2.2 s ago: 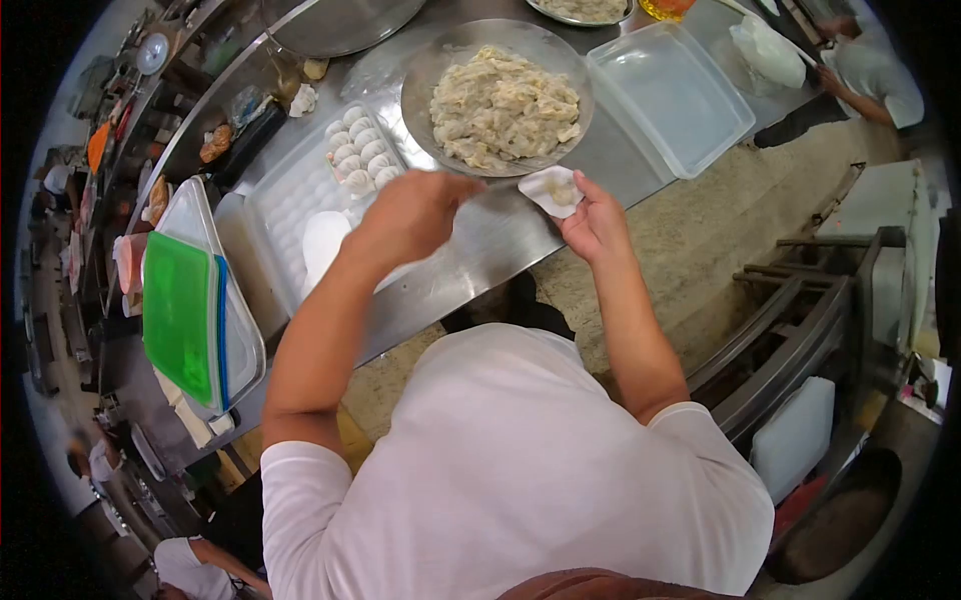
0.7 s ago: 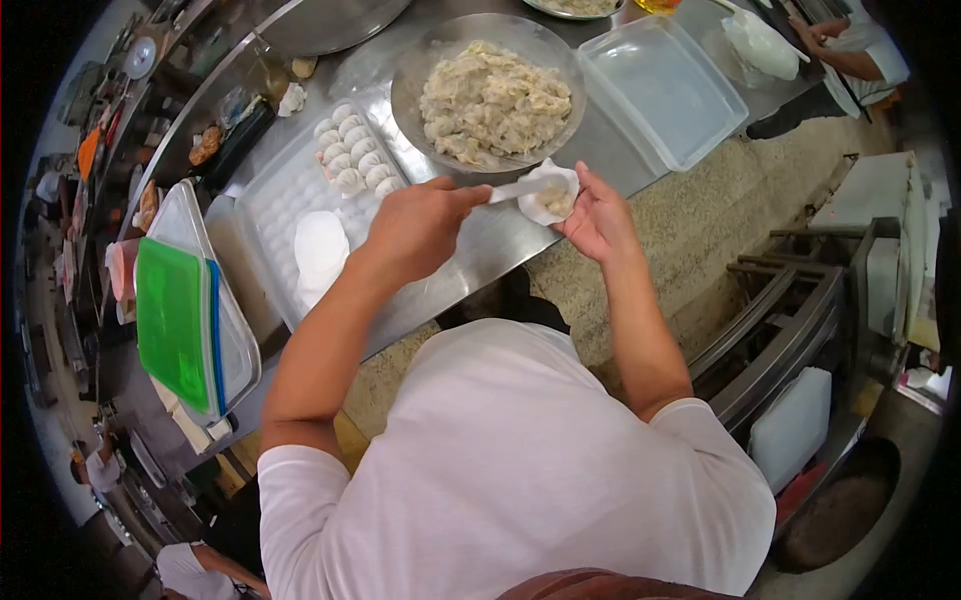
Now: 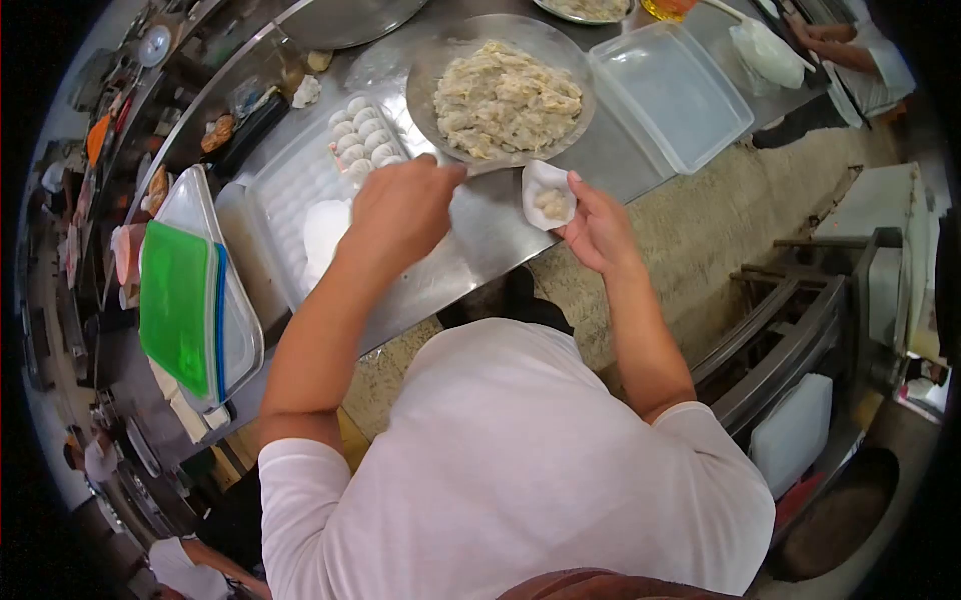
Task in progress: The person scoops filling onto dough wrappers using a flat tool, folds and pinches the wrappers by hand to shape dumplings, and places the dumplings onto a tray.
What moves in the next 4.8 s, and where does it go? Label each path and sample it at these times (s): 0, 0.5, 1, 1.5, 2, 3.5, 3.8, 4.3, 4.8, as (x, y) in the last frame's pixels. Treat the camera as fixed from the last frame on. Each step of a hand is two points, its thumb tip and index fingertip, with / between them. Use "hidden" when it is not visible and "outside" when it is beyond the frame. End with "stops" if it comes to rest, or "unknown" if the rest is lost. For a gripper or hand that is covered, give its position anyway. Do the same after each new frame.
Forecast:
flat metal spatula: (490, 167) (468, 170) (450, 174) stops
white dumpling wrapper: (548, 196) (471, 201) (340, 309) (272, 380) (255, 405) (264, 402) (267, 394) (289, 376) (341, 325)
left hand: (438, 198)/(463, 178) (448, 185)/(467, 181) (373, 315)/(356, 261) (306, 391)/(281, 353) (284, 415)/(257, 386) (291, 411)/(263, 388) (289, 403)/(266, 376) (300, 380)/(288, 358) (335, 321)/(328, 302)
right hand: (573, 170)/(543, 172) (494, 207)/(479, 179) (388, 314)/(365, 259) (317, 371)/(301, 353) (282, 400)/(271, 387) (285, 397)/(272, 389) (288, 394)/(280, 383) (308, 370)/(307, 359) (355, 313)/(353, 297)

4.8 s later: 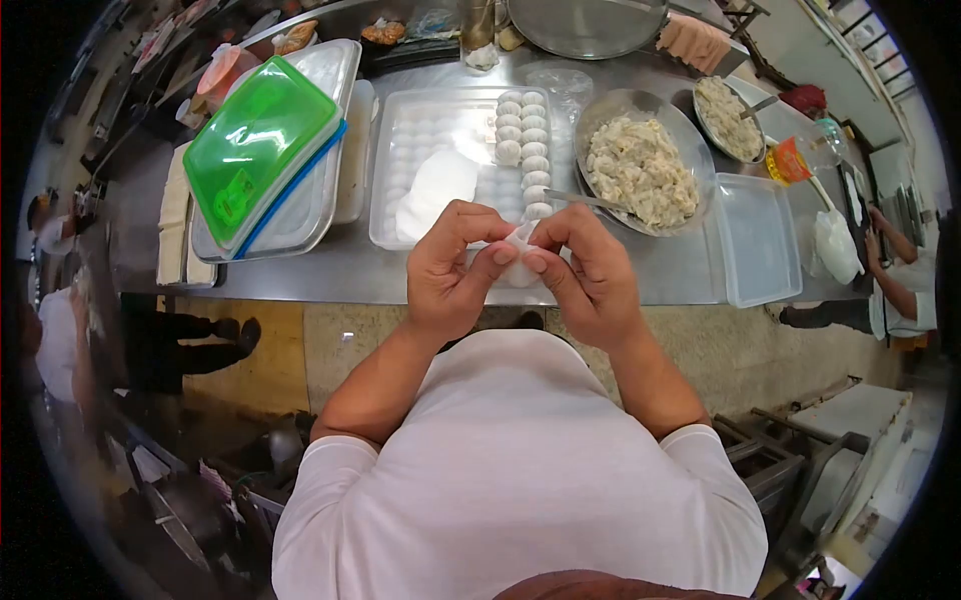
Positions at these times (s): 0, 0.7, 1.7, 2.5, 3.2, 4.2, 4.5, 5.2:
white dumpling wrapper: (521, 252) (517, 237) (482, 175) (511, 165) stops
left hand: (506, 246)/(503, 228) (505, 216)/(515, 212) (484, 184)/(488, 161) (509, 174)/(498, 137) (395, 163)/(388, 158) (389, 174)/(385, 169) (390, 174)/(385, 168) (417, 205)/(419, 190)
right hand: (530, 252)/(535, 238) (529, 235)/(533, 218) (516, 197)/(510, 217) (515, 234)/(517, 239) (450, 180)/(461, 171) (434, 190)/(435, 186) (432, 190)/(429, 181) (438, 173)/(440, 158)

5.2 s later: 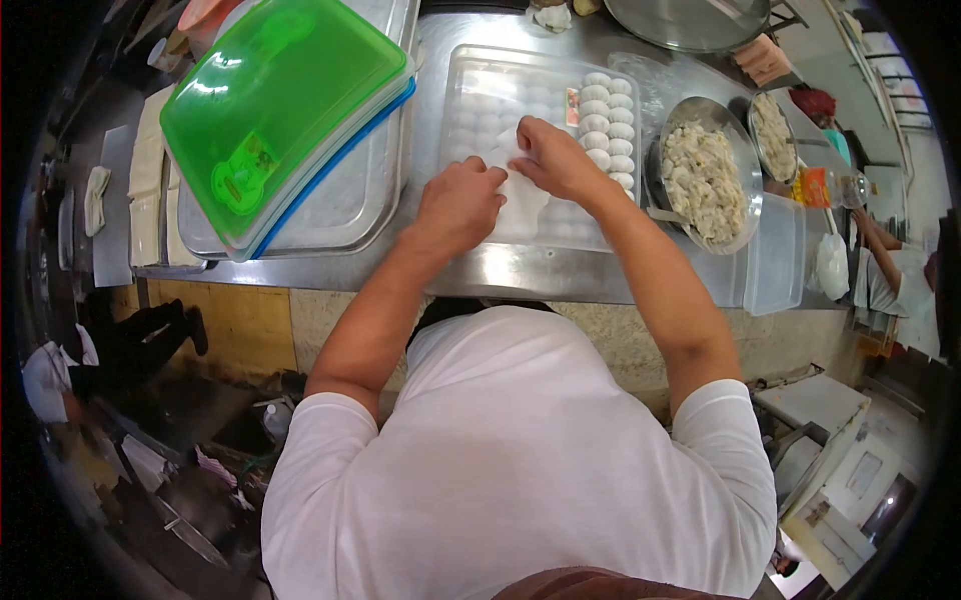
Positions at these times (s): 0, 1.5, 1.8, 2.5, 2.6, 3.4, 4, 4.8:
flat metal spatula: (664, 216) hidden hidden hidden hidden (711, 242) (731, 275) (723, 276)
white dumpling wrapper: (512, 154) (705, 252) (738, 298) (715, 291) (715, 287) (715, 270) (717, 278) (712, 279)
left hand: (498, 196)/(499, 177) (710, 254)/(706, 237) (741, 300)/(739, 281) (692, 210)/(703, 214) (690, 208)/(700, 212) (689, 220)/(698, 220) (698, 256)/(712, 258) (682, 257)/(698, 255)
right hand: (521, 158)/(524, 140) (732, 264)/(719, 242) (750, 295)/(724, 258) (736, 289)/(723, 273) (735, 285)/(723, 271) (735, 267)/(722, 249) (741, 274)/(722, 255) (739, 275)/(717, 255)

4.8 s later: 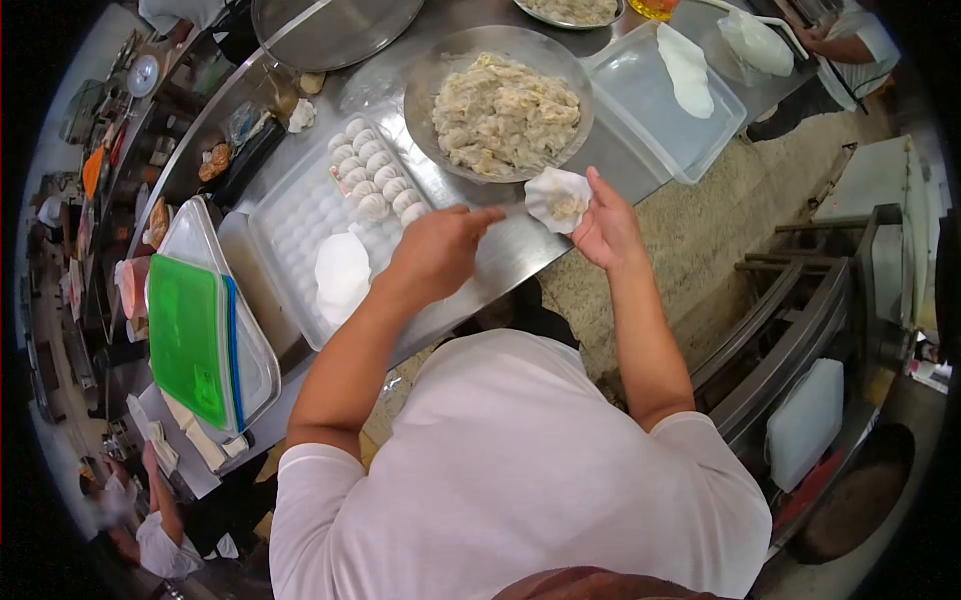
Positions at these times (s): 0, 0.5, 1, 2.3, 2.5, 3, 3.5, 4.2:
flat metal spatula: (514, 208) (488, 179) (400, 212) stops
white dumpling wrapper: (557, 199) (561, 206) (519, 180) (397, 316) (372, 320) (329, 312) (332, 321) (327, 354)
left hand: (467, 227)/(492, 205) (443, 201)/(466, 185) (482, 162)/(501, 167) (439, 318)/(408, 283) (418, 320)/(389, 285) (359, 331)/(328, 288) (360, 342)/(328, 296) (372, 371)/(327, 333)
right hand: (593, 165)/(554, 168) (588, 174)/(558, 177) (528, 191)/(514, 164) (376, 289)/(375, 274) (367, 296)/(359, 283) (387, 321)/(366, 271) (386, 320)/(377, 296) (372, 350)/(363, 337)

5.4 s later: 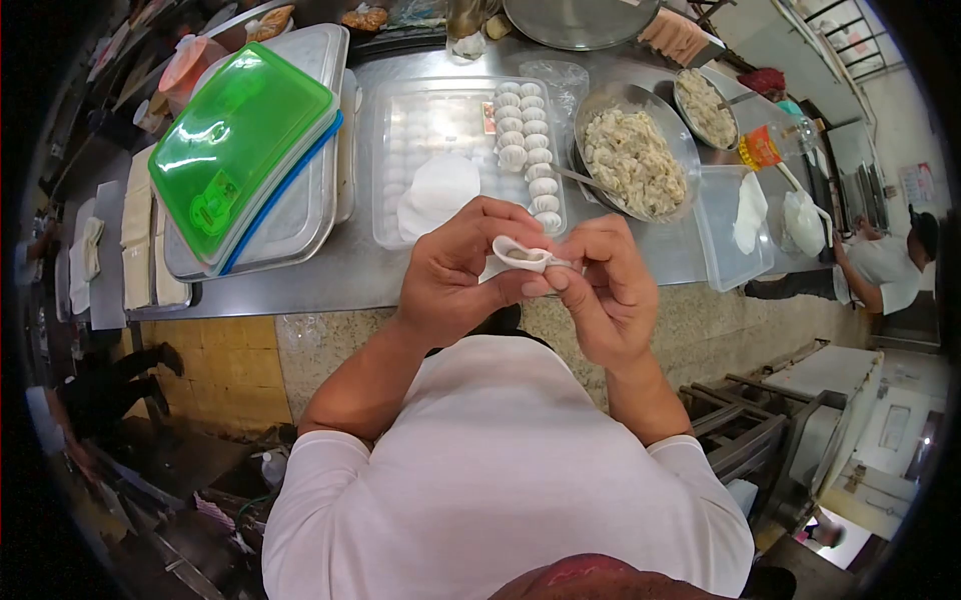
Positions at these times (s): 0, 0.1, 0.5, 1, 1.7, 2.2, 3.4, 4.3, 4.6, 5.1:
white dumpling wrapper: (521, 258) (524, 254) (530, 247) (537, 245) (532, 222) (560, 203) (516, 174) stops
left hand: (540, 284)/(536, 239) (536, 282)/(530, 236) (533, 274)/(525, 238) (527, 256)/(525, 228) (515, 211)/(538, 211) (563, 211)/(562, 177) (516, 181)/(522, 162) (525, 169)/(507, 142) (563, 156)/(556, 141) (511, 135)/(501, 129)
right hand: (558, 267)/(564, 253) (552, 269)/(559, 255) (553, 264)/(560, 251) (549, 258)/(556, 241) (546, 237)/(550, 203) (578, 191)/(579, 208) (565, 199)/(566, 208) (648, 238)/(644, 239) (749, 255)/(747, 253) (755, 223)/(755, 230)

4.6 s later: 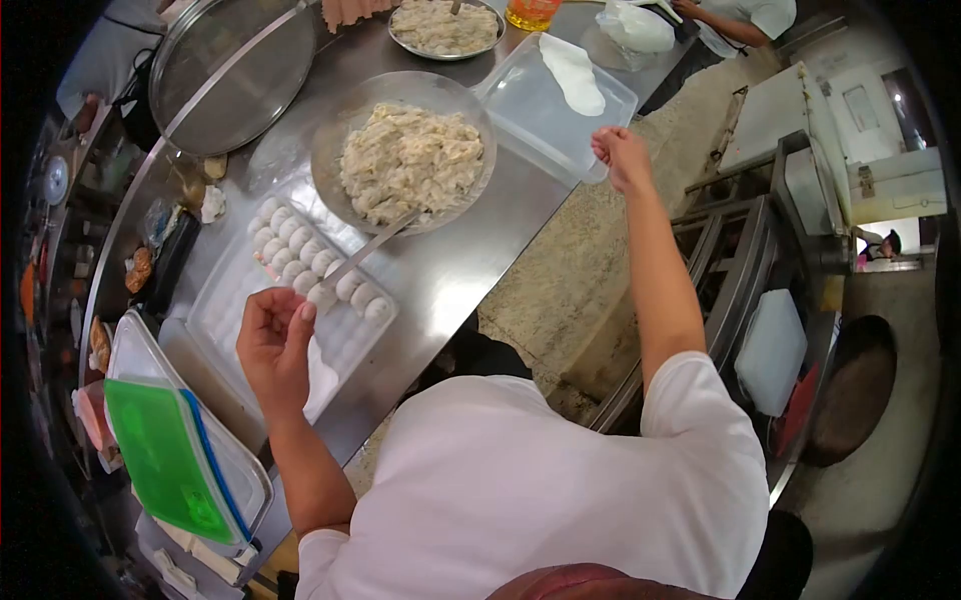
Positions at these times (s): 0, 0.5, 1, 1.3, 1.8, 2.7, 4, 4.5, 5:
stack of white dough wrappers: (572, 75) (572, 75) (569, 70) (565, 64) (561, 10) (201, 386) (198, 394) stops
white dumpling wrapper: hidden hidden hidden hidden hidden (253, 405) (269, 420) (236, 406) (246, 394)
left hand: (305, 302)/(290, 292) (266, 316)/(258, 314) (276, 311)/(268, 312) (262, 317)/(256, 318) (235, 385)/(229, 385) (195, 382)/(190, 361) (241, 437)/(233, 384) (245, 408)/(236, 382) (254, 401)/(247, 377)
right hand: (598, 126)/(595, 124) (585, 76)/(591, 81) (574, 68)/(585, 74) (575, 51)/(572, 54) outside (207, 312)/(213, 313) (270, 414)/(264, 399) (251, 396)/(253, 378) (255, 380)/(258, 368)

